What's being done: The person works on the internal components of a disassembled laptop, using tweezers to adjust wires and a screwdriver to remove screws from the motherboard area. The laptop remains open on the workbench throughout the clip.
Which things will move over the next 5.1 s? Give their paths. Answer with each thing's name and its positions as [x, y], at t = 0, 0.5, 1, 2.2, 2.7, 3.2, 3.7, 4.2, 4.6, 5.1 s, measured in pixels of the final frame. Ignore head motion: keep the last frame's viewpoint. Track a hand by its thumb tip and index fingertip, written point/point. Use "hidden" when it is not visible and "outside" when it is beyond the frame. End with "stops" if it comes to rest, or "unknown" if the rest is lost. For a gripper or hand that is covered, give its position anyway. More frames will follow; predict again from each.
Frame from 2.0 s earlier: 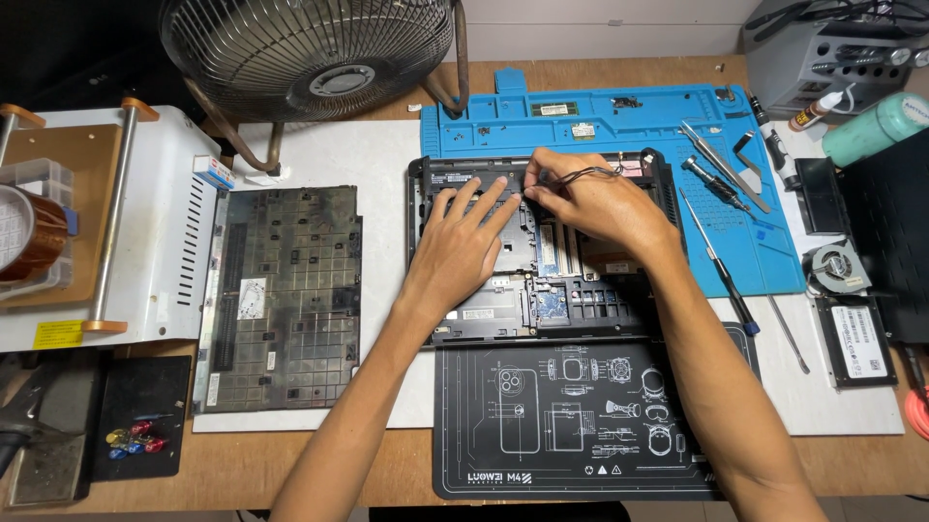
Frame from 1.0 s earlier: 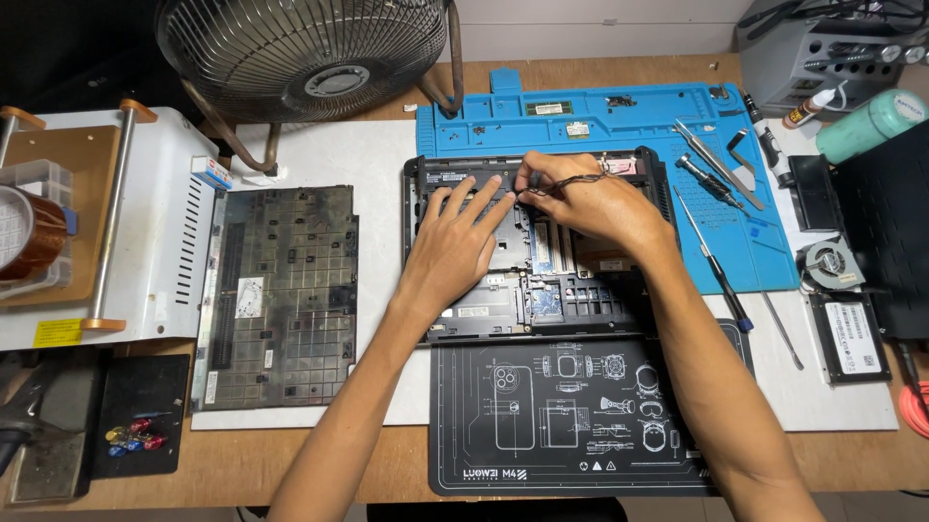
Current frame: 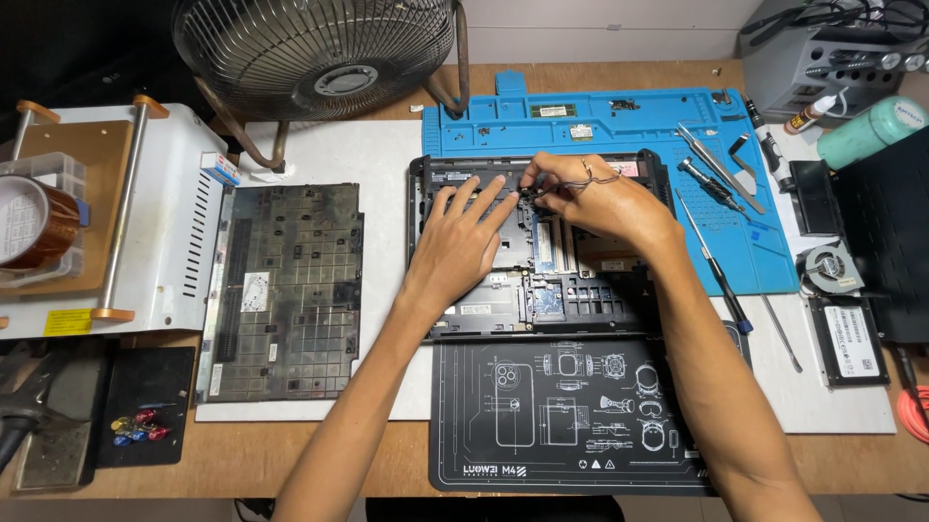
black and silver precision screwdriver: [764, 135] [764, 135] [764, 135] [764, 135] [764, 135] [764, 135] [767, 136] [812, 100] [680, 132] [654, 139]
thin cable with white connector: [578, 183] [580, 188] [591, 196] [589, 188] stops
left hand: [491, 227]/[515, 200] [490, 228]/[516, 200] [490, 228]/[516, 201] [473, 216]/[494, 191] stops
right hand: [545, 206]/[531, 191] [559, 200]/[536, 183] [586, 167]/[570, 159] [722, 150]/[716, 147] [777, 157]/[770, 156] [769, 151]/[784, 150] [764, 154]/[783, 153] [800, 91]/[826, 100] [670, 139]/[673, 113] [644, 153]/[645, 133]

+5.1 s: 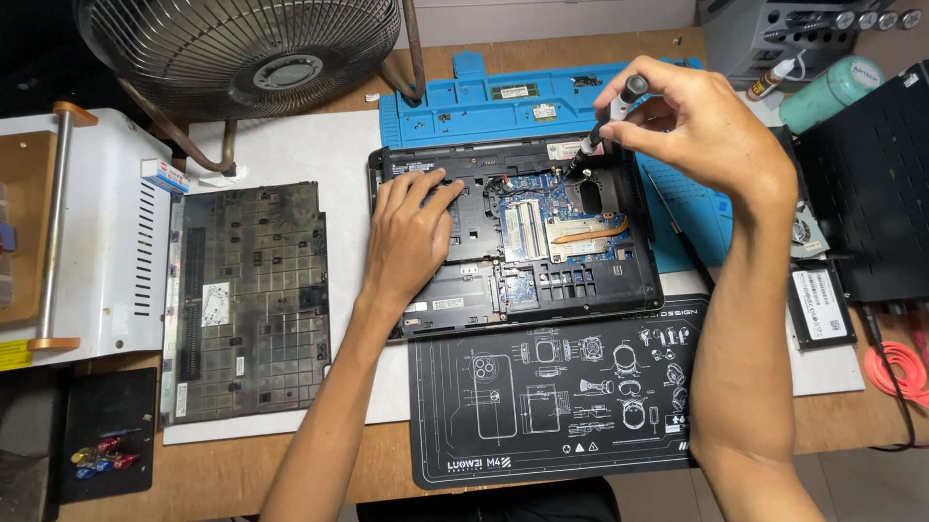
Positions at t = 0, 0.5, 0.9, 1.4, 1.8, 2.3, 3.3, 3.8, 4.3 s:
right hand: [605, 134]/[605, 113] [599, 131]/[619, 116] [611, 134]/[614, 119] [589, 139]/[619, 126] [593, 120]/[624, 108] [586, 125]/[605, 113] [596, 132]/[604, 122] [593, 113]/[620, 103] [588, 137]/[610, 116]

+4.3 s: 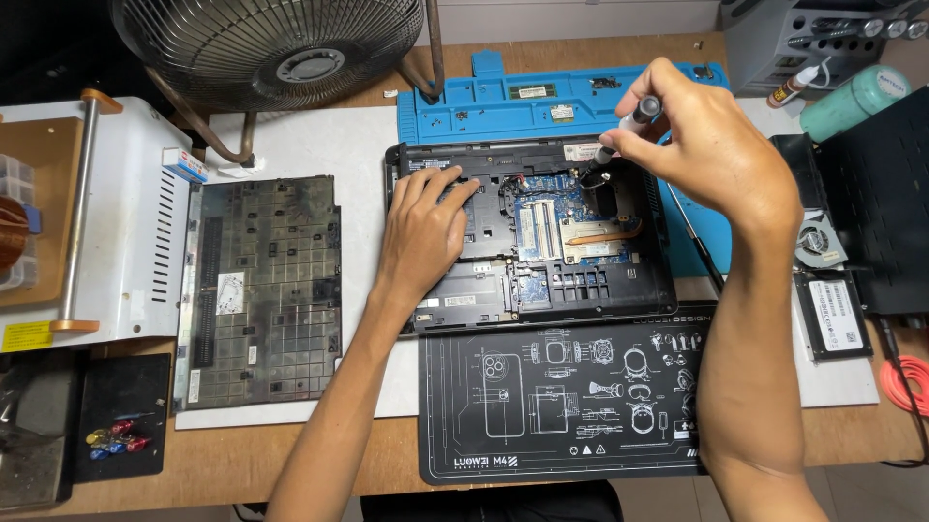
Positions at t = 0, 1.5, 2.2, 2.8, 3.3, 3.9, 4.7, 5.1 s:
right hand: [609, 138]/[632, 118] [621, 133]/[628, 101] stops

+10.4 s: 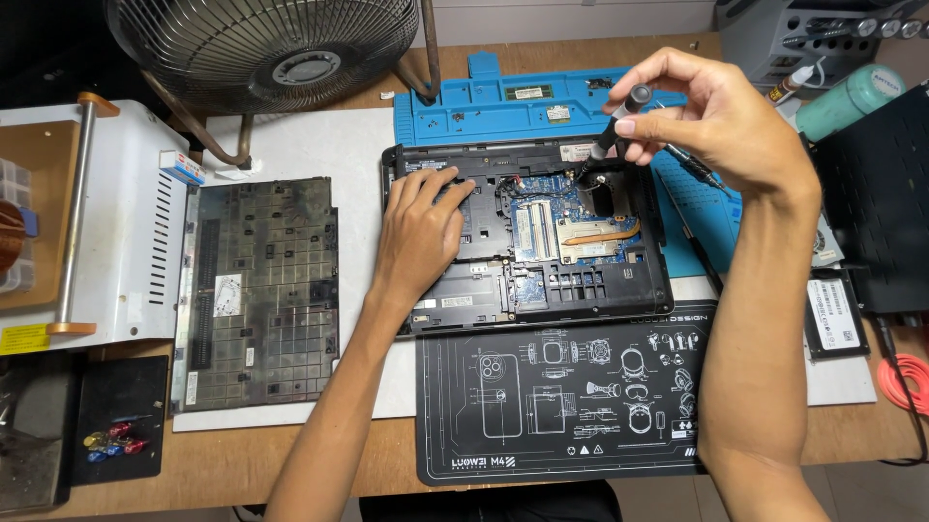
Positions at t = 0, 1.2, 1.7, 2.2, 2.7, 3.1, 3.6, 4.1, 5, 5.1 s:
black and silver precision screwdriver: [614, 128] [615, 129] [616, 127] [613, 130] [617, 129] [609, 131] [610, 131] [614, 130] [632, 119] [634, 112]
right hand: [617, 128]/[616, 103] [618, 128]/[616, 107] [617, 127]/[613, 104] [614, 130]/[613, 108] [617, 128]/[613, 109] [616, 130]/[612, 102] [614, 131]/[610, 108] [617, 129]/[611, 110] [639, 107]/[638, 88] [643, 101]/[641, 78]

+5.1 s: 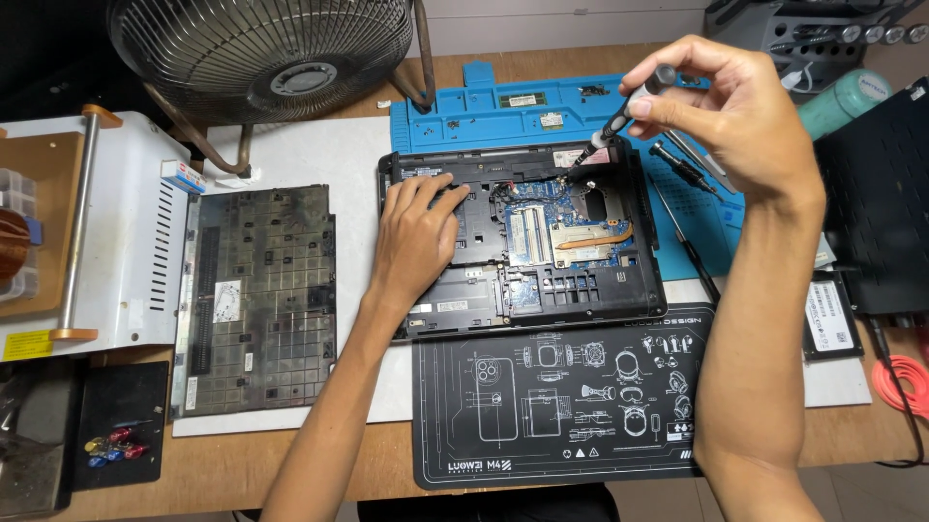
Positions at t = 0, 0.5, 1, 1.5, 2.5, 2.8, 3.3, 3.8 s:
black and silver precision screwdriver: [624, 116] [609, 87] [615, 88] [626, 86] [638, 117] [617, 110] [622, 107] [570, 127]
left hand: [445, 212]/[465, 187] [493, 163]/[495, 140] [551, 146]/[544, 126] [529, 127]/[527, 134] [522, 135]/[524, 119] [506, 135]/[508, 112] [520, 149]/[531, 126] [552, 172]/[560, 151]
right hand: [632, 105]/[630, 83] [624, 75]/[633, 53] [626, 76]/[635, 54] [640, 72]/[650, 51] [637, 105]/[648, 87] [618, 100]/[636, 81] [641, 88]/[665, 63] [569, 134]/[581, 104]

